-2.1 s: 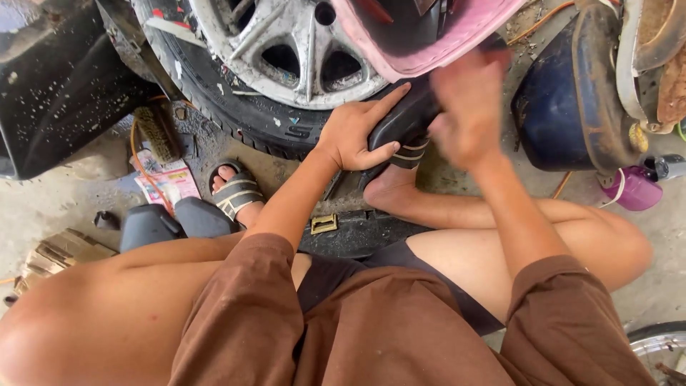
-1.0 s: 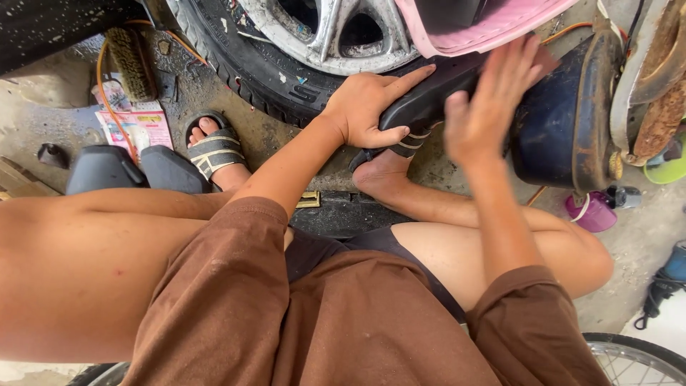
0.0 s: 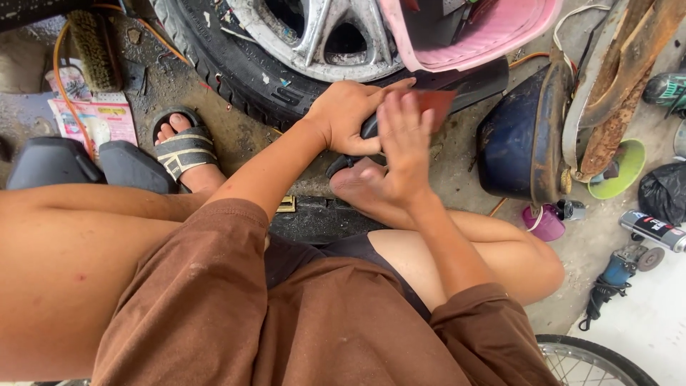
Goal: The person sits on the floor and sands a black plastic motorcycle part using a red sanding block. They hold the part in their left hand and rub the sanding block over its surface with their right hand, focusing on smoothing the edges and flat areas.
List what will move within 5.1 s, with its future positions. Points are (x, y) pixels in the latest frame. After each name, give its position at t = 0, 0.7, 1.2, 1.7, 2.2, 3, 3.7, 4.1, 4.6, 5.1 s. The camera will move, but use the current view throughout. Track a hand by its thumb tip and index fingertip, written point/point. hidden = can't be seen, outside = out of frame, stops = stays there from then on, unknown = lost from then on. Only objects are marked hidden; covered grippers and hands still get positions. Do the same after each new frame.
long black plastic motorcycle part: (448, 88) (440, 91) (442, 92) (438, 91) (434, 92) (439, 92) (413, 100) (433, 88) stops
red sandpaper sanding block: (429, 106) (505, 70) (507, 71) (501, 72) (482, 76) (506, 71) (455, 84) (432, 104) (479, 80) (493, 71)
right hand: (372, 162)/(394, 99) (462, 98)/(489, 58) (458, 100)/(475, 56) (443, 101)/(464, 64) (430, 114)/(456, 73) (456, 99)/(481, 60) (420, 140)/(427, 88) (396, 160)/(411, 102) (429, 121)/(458, 74) (459, 92)/(501, 61)

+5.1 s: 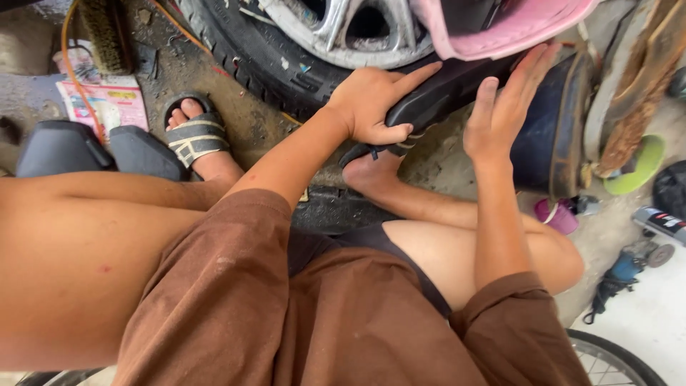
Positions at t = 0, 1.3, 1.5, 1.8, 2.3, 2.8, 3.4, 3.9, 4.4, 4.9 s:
red sandpaper sanding block: (531, 62) (487, 86) (541, 62) (528, 70) (536, 64) (506, 76) (517, 69) (479, 87) (528, 58) (544, 57)
right hand: (492, 84)/(540, 51) (436, 125)/(495, 84) (490, 93)/(545, 61) (467, 104)/(528, 64) (479, 101)/(544, 57) (450, 122)/(511, 77) (447, 112)/(498, 62) (414, 144)/(456, 77) (449, 111)/(478, 57) (481, 86)/(512, 40)

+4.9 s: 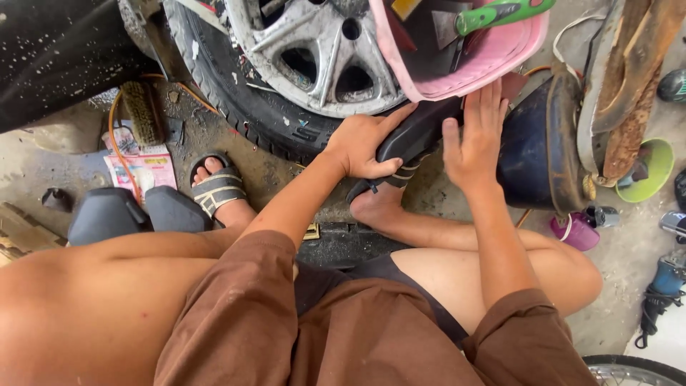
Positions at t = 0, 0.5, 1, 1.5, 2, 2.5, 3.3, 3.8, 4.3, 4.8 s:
long black plastic motorcycle part: (437, 118) (430, 117) (435, 109) (427, 116) (417, 117) (442, 110) (450, 110) (443, 111) (422, 116) (432, 114)
red sandpaper sanding block: (504, 88) (501, 92) (429, 123) (467, 100) (455, 112) (407, 133) (417, 119) (407, 125) (462, 105) (498, 99)
left hand: (401, 164)/(416, 100) (382, 199)/(395, 121) (372, 164)/(388, 116) (363, 157)/(382, 112) (369, 162)/(383, 108) (365, 170)/(381, 108) (367, 166)/(380, 114) (364, 163)/(381, 124) (361, 162)/(381, 106) (365, 159)/(381, 106)
right hand: (454, 118)/(474, 77) (450, 117)/(477, 79) (392, 164)/(406, 122) (411, 148)/(425, 103) (400, 160)/(426, 112) (369, 187)/(384, 134) (380, 171)/(396, 120) (376, 180)/(383, 131) (415, 149)/(429, 103) (450, 120)/(467, 85)

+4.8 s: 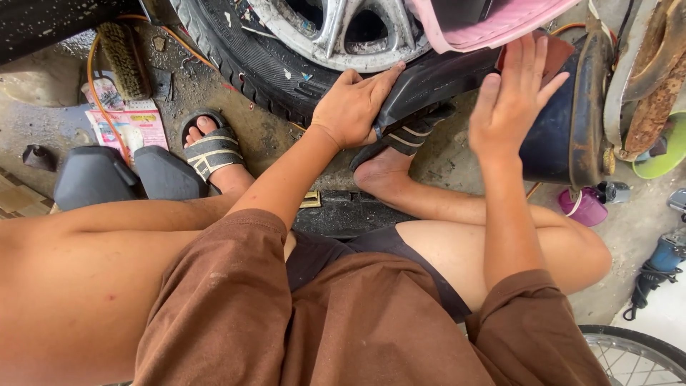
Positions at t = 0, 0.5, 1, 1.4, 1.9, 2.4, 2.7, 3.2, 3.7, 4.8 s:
long black plastic motorcycle part: (456, 75) (457, 78) (458, 76) (446, 78) (474, 70) (462, 80) (454, 79) (470, 78) (463, 81) (479, 80)
red sandpaper sanding block: (538, 57) (517, 63) (466, 72) (500, 65) (446, 79) (414, 100) (523, 66) (457, 78) (416, 91) (445, 77)
left hand: (376, 126)/(398, 64) (375, 127)/(398, 65) (375, 128)/(399, 74) (378, 127)/(399, 64) (376, 127)/(398, 77) (373, 132)/(400, 71) (376, 123)/(401, 66) (385, 117)/(397, 70) (389, 110)/(401, 82) (385, 118)/(395, 75)
right hand: (479, 81)/(502, 40) (454, 98)/(487, 49) (411, 123)/(435, 72) (436, 107)/(465, 61) (395, 134)/(418, 80) (374, 155)/(391, 96) (456, 95)/(487, 50) (392, 133)/(431, 76) (368, 152)/(390, 90) (395, 131)/(420, 76)

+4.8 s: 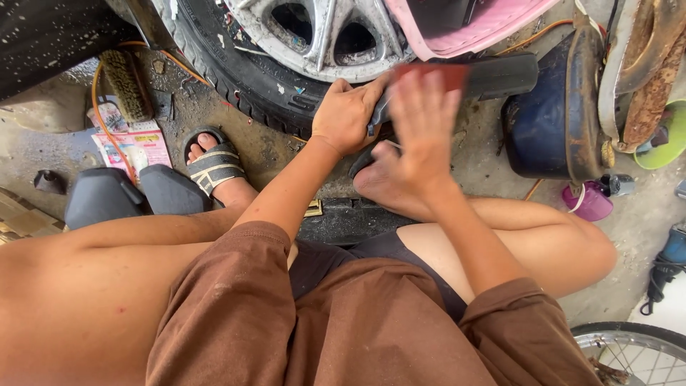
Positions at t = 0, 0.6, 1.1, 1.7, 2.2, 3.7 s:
long black plastic motorcycle part: (467, 80) (452, 85) (453, 85) (441, 90) (466, 84) (470, 85)
red sandpaper sanding block: (431, 80) (515, 67) (529, 67) (475, 78) (436, 91) (437, 93)
left hand: (378, 123)/(385, 80) (380, 122)/(391, 72) (379, 125)/(391, 71) (366, 130)/(381, 87) (371, 124)/(384, 90) (379, 125)/(385, 83)
right hand: (386, 135)/(407, 81) (455, 105)/(472, 59) (472, 92)/(499, 54) (411, 133)/(441, 79) (402, 153)/(416, 96) (411, 142)/(433, 86)

